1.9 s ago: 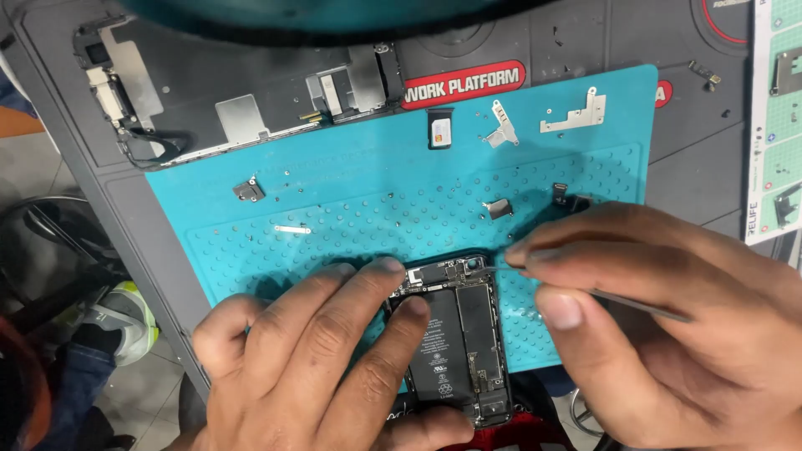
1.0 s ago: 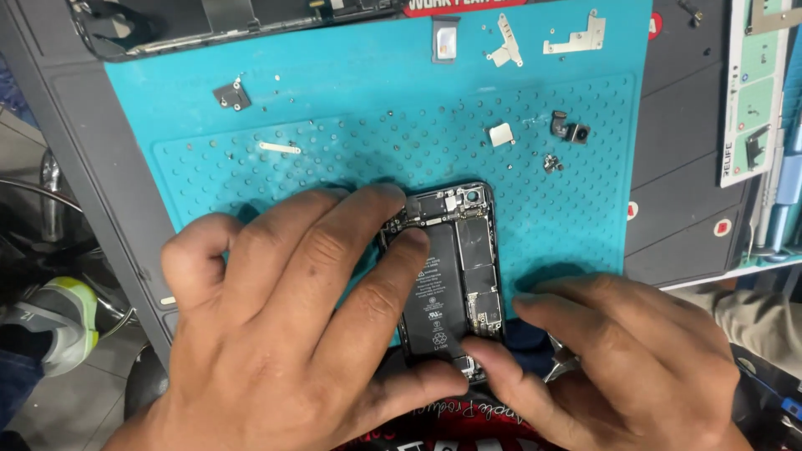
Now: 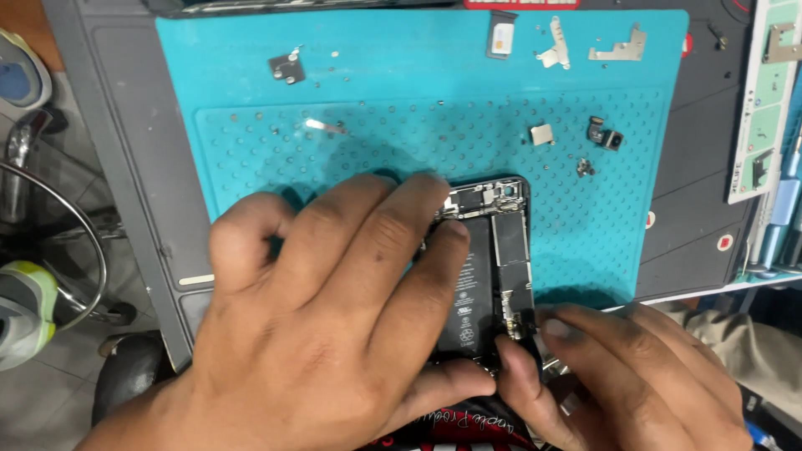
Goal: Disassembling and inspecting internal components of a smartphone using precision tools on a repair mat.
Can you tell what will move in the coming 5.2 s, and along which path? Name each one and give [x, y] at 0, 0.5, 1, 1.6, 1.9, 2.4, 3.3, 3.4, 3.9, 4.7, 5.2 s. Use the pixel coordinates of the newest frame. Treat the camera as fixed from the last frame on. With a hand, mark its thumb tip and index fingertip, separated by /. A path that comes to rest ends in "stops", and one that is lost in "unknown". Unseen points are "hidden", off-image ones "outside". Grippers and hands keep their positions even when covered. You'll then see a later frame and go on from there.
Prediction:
opened phone chassis with battery: [476, 276] [476, 276] [481, 275] [498, 285] [512, 277] [519, 281] [521, 278] [526, 283] [533, 295] [503, 288] [520, 289]
phone logic board: [514, 266] [526, 261] [526, 264] [519, 254] [536, 245] [534, 243] [525, 264] stops
flat metal tweezers: [570, 403] [593, 410] [584, 408] [586, 356] [620, 324] [619, 313] [799, 353] [771, 351] [625, 339] [659, 321] [680, 309]
left hand: [505, 388]/[448, 226] [476, 359]/[436, 251] [489, 373]/[443, 245] [503, 400]/[457, 255] [458, 331]/[486, 220] outside/[497, 237] [480, 437]/[488, 243] [423, 284]/[478, 249] [454, 320]/[491, 235] [511, 343]/[458, 244] outside/[496, 260]
right hand: [502, 342]/[552, 331] [523, 338]/[566, 340] [523, 341]/[563, 342] [549, 316]/[596, 308] [583, 274]/[610, 257] [584, 263]/[607, 247] [749, 318]/[751, 306] [709, 347]/[724, 286] [566, 359]/[633, 257] [704, 336]/[698, 280] [756, 275]/[705, 282]

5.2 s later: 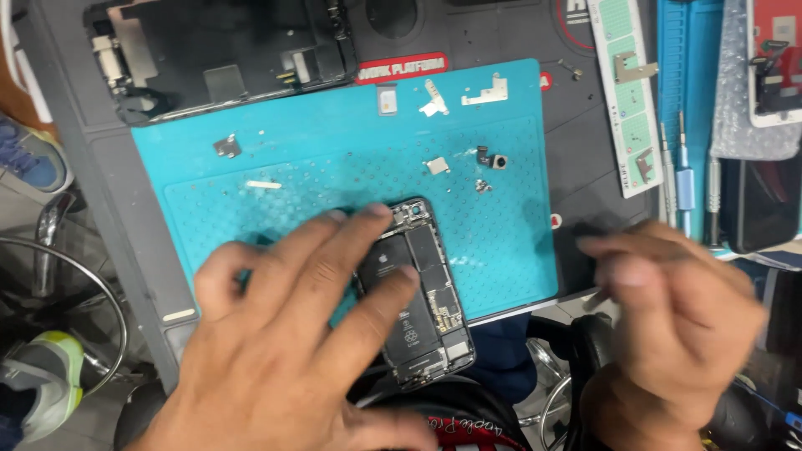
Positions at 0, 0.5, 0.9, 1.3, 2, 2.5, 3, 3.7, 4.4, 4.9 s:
flat metal tweezers: [599, 298] [539, 204] [578, 226] [578, 226] [578, 226] [578, 226] [578, 226] hidden hidden hidden
black and silver precision screwdriver: [713, 190] [713, 190] [713, 190] [713, 190] [716, 184] [697, 192] [728, 206] [548, 228] [483, 260] [446, 264]
left hand: [438, 450]/[398, 273] [448, 391]/[420, 260] [458, 417]/[407, 259] [441, 412]/[407, 261] [460, 405]/[413, 261] [453, 406]/[409, 261] [421, 428]/[407, 270] [411, 415]/[389, 286] [412, 416]/[384, 286] [410, 407]/[382, 287]
right hand: [625, 259]/[603, 271] [542, 218]/[587, 187] [700, 224]/[706, 206] [687, 224]/[689, 215] [715, 226]/[722, 194] [720, 226]/[715, 217] [741, 235]/[748, 247] [539, 249]/[529, 194] [469, 289]/[519, 284] [435, 321]/[490, 316]

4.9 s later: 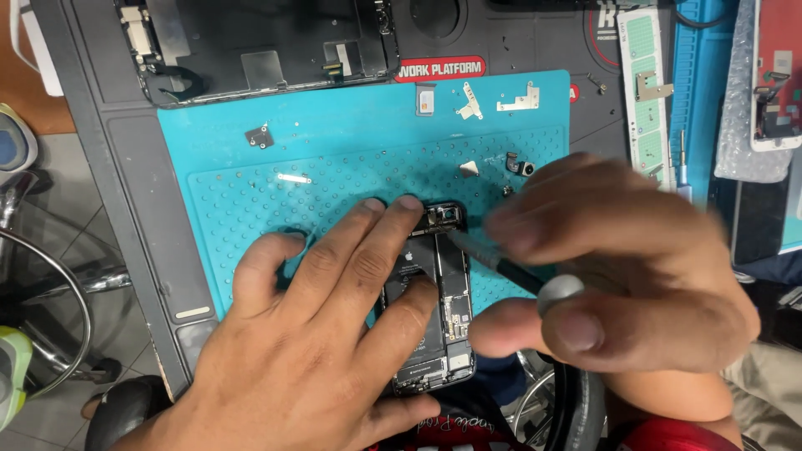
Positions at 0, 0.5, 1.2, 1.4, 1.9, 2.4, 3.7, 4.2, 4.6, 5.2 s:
opened phone chassis with battery: [429, 296] [424, 294] [433, 307] [430, 297] [423, 292] [423, 295] [435, 304] [442, 308] stops
black and silver precision screwdriver: [504, 266] [518, 257] [523, 288] [543, 250] [546, 236] [540, 209] [592, 193] [588, 172] [711, 123] [760, 117]
left hand: [430, 408]/[416, 287] [431, 417]/[423, 270] [461, 355]/[433, 269] [457, 287]/[410, 264] [451, 282]/[397, 247] [449, 281]/[400, 242] [469, 250]/[432, 272] [495, 270]/[473, 281] [469, 234]/[458, 238] [376, 192]/[400, 238]
right hand: [488, 323]/[571, 320] [495, 307]/[580, 298] [553, 312]/[528, 297] [487, 298]/[556, 267] [532, 255]/[567, 238] [519, 228]/[608, 183] [606, 189]/[729, 101] [609, 173]/[696, 64] [767, 106]/outside outside

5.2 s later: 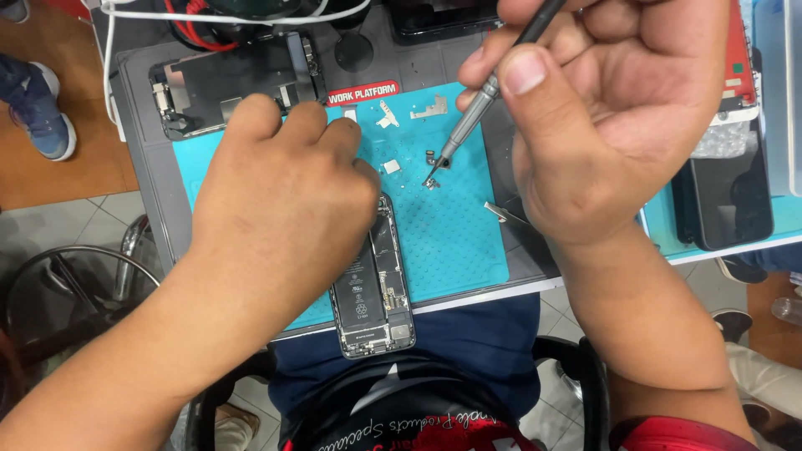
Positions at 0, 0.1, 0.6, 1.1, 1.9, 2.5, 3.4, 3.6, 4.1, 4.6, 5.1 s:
phone logic board: [387, 259] [387, 259] [387, 259] [387, 259] [387, 259] [387, 259] [367, 251] stops
black and silver precision screwdriver: [493, 88] [494, 86] [487, 93] [569, 55] [627, 275] [534, 360] hidden hidden [399, 322] [394, 352] [403, 351]
left hand: [304, 184]/[323, 217] [305, 183]/[323, 216] [412, 217]/[401, 191] [338, 305]/[340, 310] [460, 430]/[399, 438] [436, 401]/[415, 388] [276, 259]/[295, 211] [291, 258]/[303, 216] [307, 261]/[313, 235] [311, 263]/[312, 220] [314, 265]/[313, 215]
right hand: [521, 52]/outside [519, 51]/outside [507, 64]/outside [609, 24]/outside [670, 273]/[683, 222] [532, 375]/[533, 334] [375, 315]/[386, 286] [378, 315]/[384, 292] [352, 316]/[382, 296] [353, 305]/[379, 309] [360, 302]/[385, 305]

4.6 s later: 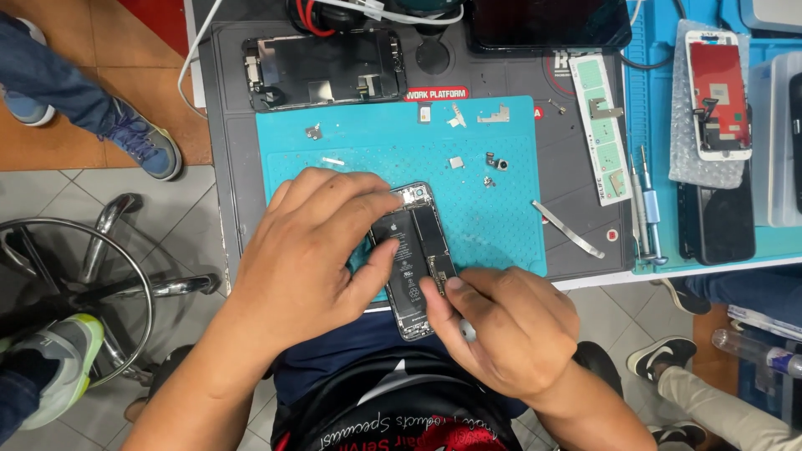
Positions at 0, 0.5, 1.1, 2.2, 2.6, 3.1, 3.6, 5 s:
phone logic board: [432, 242] [433, 239] [450, 251] [451, 265] [545, 237] [524, 242] [512, 238] [512, 238]
black and silver precision screwdriver: [467, 330] [476, 329] [513, 342] [522, 323] [602, 306] [579, 298] [633, 256] [611, 220]
left hand: [394, 243]/[398, 203] [395, 245]/[399, 199] [404, 254]/[399, 219] [418, 295]/[399, 262] [405, 268]/[392, 248] [397, 266]/[388, 248] [399, 239]/[394, 208] [404, 247]/[402, 202]
right hand: [424, 286]/[457, 289] [431, 284]/[463, 285] [469, 302]/[507, 303] [473, 297]/[503, 280] [551, 272]/[575, 266] [539, 275]/[554, 267] [636, 264]/[626, 208] unknown

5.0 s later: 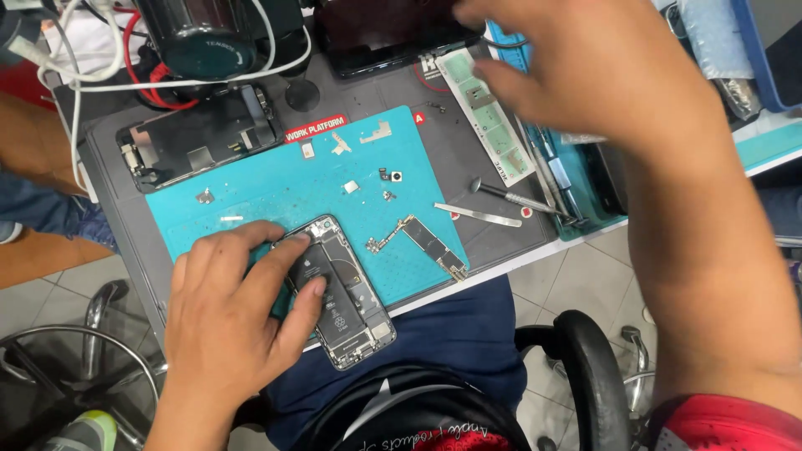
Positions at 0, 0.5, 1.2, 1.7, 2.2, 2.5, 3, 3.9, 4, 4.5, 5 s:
black smartphone: [395, 33] [399, 21] [401, 32] [412, 32] [406, 30] [402, 29] [401, 25] [406, 26] [406, 26] [408, 23] [403, 34]

